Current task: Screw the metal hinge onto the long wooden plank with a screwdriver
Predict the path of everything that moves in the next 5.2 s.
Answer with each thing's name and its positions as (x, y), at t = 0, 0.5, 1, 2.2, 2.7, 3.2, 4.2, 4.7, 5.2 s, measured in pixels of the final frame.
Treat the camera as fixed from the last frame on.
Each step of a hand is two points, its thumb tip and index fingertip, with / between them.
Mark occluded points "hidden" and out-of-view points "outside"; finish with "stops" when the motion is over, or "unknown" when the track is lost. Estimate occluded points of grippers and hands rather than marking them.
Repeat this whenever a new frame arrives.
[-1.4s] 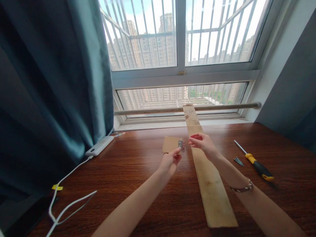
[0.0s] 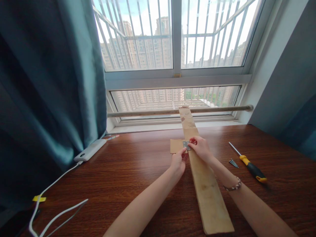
yellow and black screwdriver: (249, 165) (249, 165) (249, 165) (249, 165) (249, 165) (249, 165) (249, 165) (249, 165) (243, 149)
small dark screw: hidden hidden hidden hidden hidden (232, 156) (188, 141) (188, 142) hidden
right hand: (189, 143)/(189, 142) (189, 142)/(190, 142) (189, 143)/(190, 142) (231, 157)/(232, 157) (234, 159)/(232, 158) (235, 158)/(233, 156) (189, 139)/(189, 139) (189, 140)/(188, 141) (225, 147)/(224, 146)

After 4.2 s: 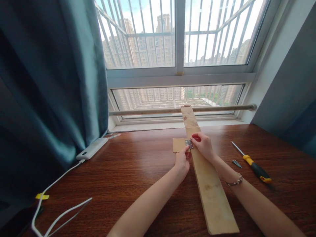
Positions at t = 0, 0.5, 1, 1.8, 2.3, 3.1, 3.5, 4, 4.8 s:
yellow and black screwdriver: (253, 165) (253, 165) (248, 150) (240, 119) (220, 115) (214, 117) (211, 119) (210, 119) (207, 120)
right hand: (192, 138)/(192, 138) (192, 139)/(191, 141) (229, 147)/(228, 146) (245, 127)/(242, 118) (215, 112)/(218, 121) (211, 114)/(213, 122) (204, 122)/(207, 123) (204, 121)/(210, 121) (200, 123)/(207, 123)

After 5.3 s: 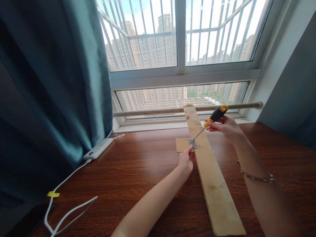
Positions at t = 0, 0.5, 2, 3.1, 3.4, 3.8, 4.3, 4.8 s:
yellow and black screwdriver: (212, 119) (213, 120) (244, 110) (223, 153) stops
small dark screw: hidden hidden hidden hidden hidden hidden (240, 160) (236, 148)
right hand: (207, 123)/(210, 120) (205, 120)/(212, 120) (236, 109)/(237, 111) (220, 152)/(225, 153) (219, 152)/(225, 154) (228, 149)/(233, 153) (240, 161)/(241, 159) (238, 149)/(236, 149)

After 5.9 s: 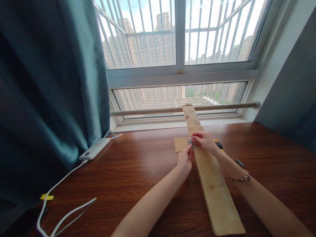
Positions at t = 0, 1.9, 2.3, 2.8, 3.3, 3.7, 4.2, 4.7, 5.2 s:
yellow and black screwdriver: (220, 146) (231, 122) (219, 121) (216, 122) (207, 130) (207, 129) (210, 128) (211, 129) (214, 124)
right hand: (193, 137)/(191, 137) (229, 122)/(228, 126) (217, 121)/(218, 121) (214, 123)/(214, 123) (206, 133)/(205, 130) (207, 132)/(206, 123) (203, 130)/(207, 127) (204, 128)/(209, 131) (208, 129)/(212, 124)

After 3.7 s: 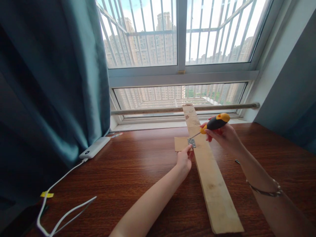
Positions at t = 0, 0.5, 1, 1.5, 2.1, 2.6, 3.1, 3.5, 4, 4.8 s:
yellow and black screwdriver: (207, 128) (210, 127) (210, 128) (214, 124) (209, 124) (203, 131) (204, 129) (205, 127) (207, 130) (208, 130)
right hand: (207, 132)/(206, 123) (203, 129)/(207, 126) (204, 128)/(209, 130) (208, 128)/(212, 123) (205, 128)/(206, 125) (198, 133)/(204, 132) (200, 132)/(205, 132) (204, 131)/(203, 123) (200, 132)/(204, 127) (201, 132)/(204, 128)

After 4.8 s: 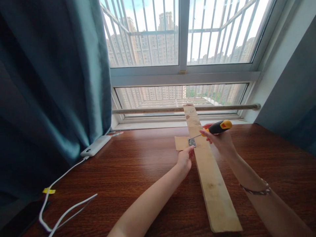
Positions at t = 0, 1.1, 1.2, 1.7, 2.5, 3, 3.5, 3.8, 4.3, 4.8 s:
yellow and black screwdriver: (209, 130) (228, 133) (228, 134) (220, 132) (207, 128) (216, 125) (226, 139) (218, 148) stops
right hand: (201, 132)/(204, 128) (225, 124)/(227, 131) (226, 126)/(227, 131) (220, 128)/(220, 129) (203, 133)/(204, 128) (210, 122)/(212, 128) (219, 135)/(223, 141) (213, 147)/(219, 149) stops

